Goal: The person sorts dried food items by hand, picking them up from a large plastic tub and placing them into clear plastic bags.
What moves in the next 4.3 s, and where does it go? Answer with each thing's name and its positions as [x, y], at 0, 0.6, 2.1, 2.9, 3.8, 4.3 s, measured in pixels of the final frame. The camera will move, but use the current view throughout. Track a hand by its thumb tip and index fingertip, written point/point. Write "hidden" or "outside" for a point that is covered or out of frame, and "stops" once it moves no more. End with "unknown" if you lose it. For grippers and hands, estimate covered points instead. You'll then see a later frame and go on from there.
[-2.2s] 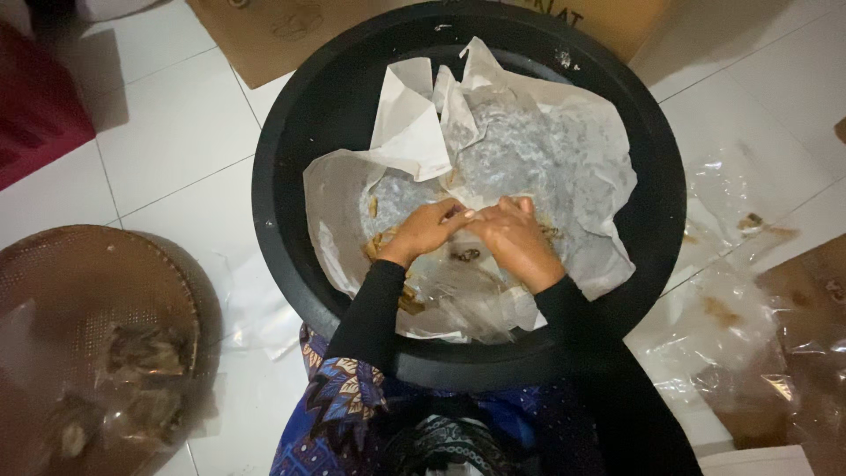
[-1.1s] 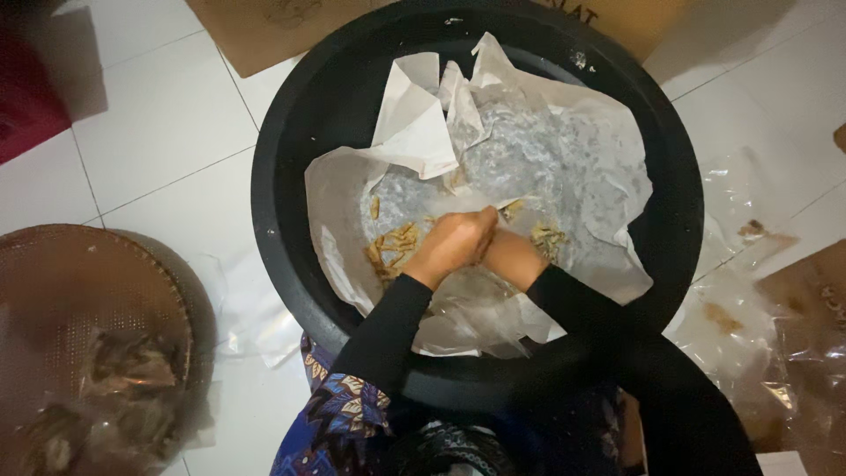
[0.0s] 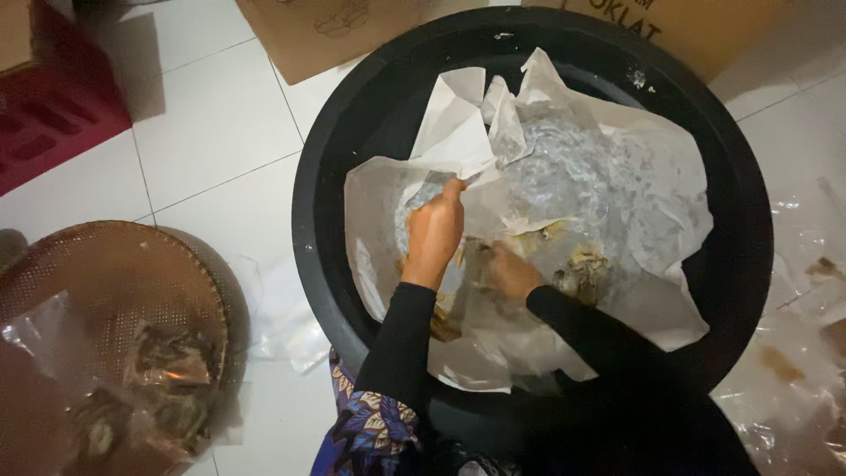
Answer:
clear plastic bag: [486, 271] [497, 280] [507, 275] [516, 285] [516, 275] [515, 285]
bunch of brown dried food strips: [579, 275] [579, 275] [579, 275] [579, 275] [570, 275] [599, 212]
left hand: [453, 199]/[457, 192] [477, 206]/[474, 208] [480, 221]/[492, 210] [485, 224]/[500, 207] [484, 215]/[499, 206] [492, 221]/[505, 209]
right hand: [493, 266]/[494, 246] [516, 237]/[502, 225] [539, 221]/[534, 211] [575, 247]/[580, 218] [576, 267]/[584, 253] [621, 201]/[631, 195]

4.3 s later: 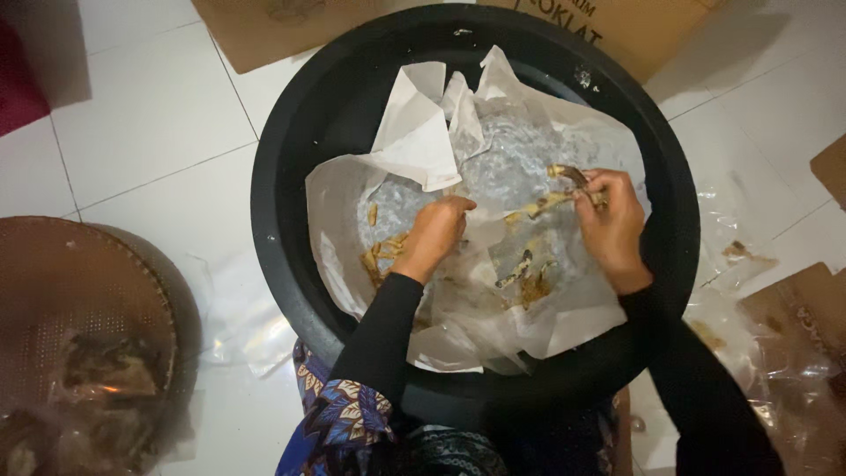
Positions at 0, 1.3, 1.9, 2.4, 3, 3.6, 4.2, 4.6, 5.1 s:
dark dried food strip: [516, 270] [505, 278] [547, 227] hidden hidden hidden hidden hidden hidden
yellowish dried food piece: hidden hidden [534, 241] [534, 241] [534, 241] [534, 241] [538, 245] [515, 217] hidden
right hand: [576, 195]/[585, 189] [521, 279]/[519, 263] [565, 231]/[564, 218] [526, 220]/[523, 211] [527, 281]/[528, 274] [547, 274]/[542, 264] [548, 252]/[548, 249] [537, 226]/[528, 208] [489, 327]/[486, 324]

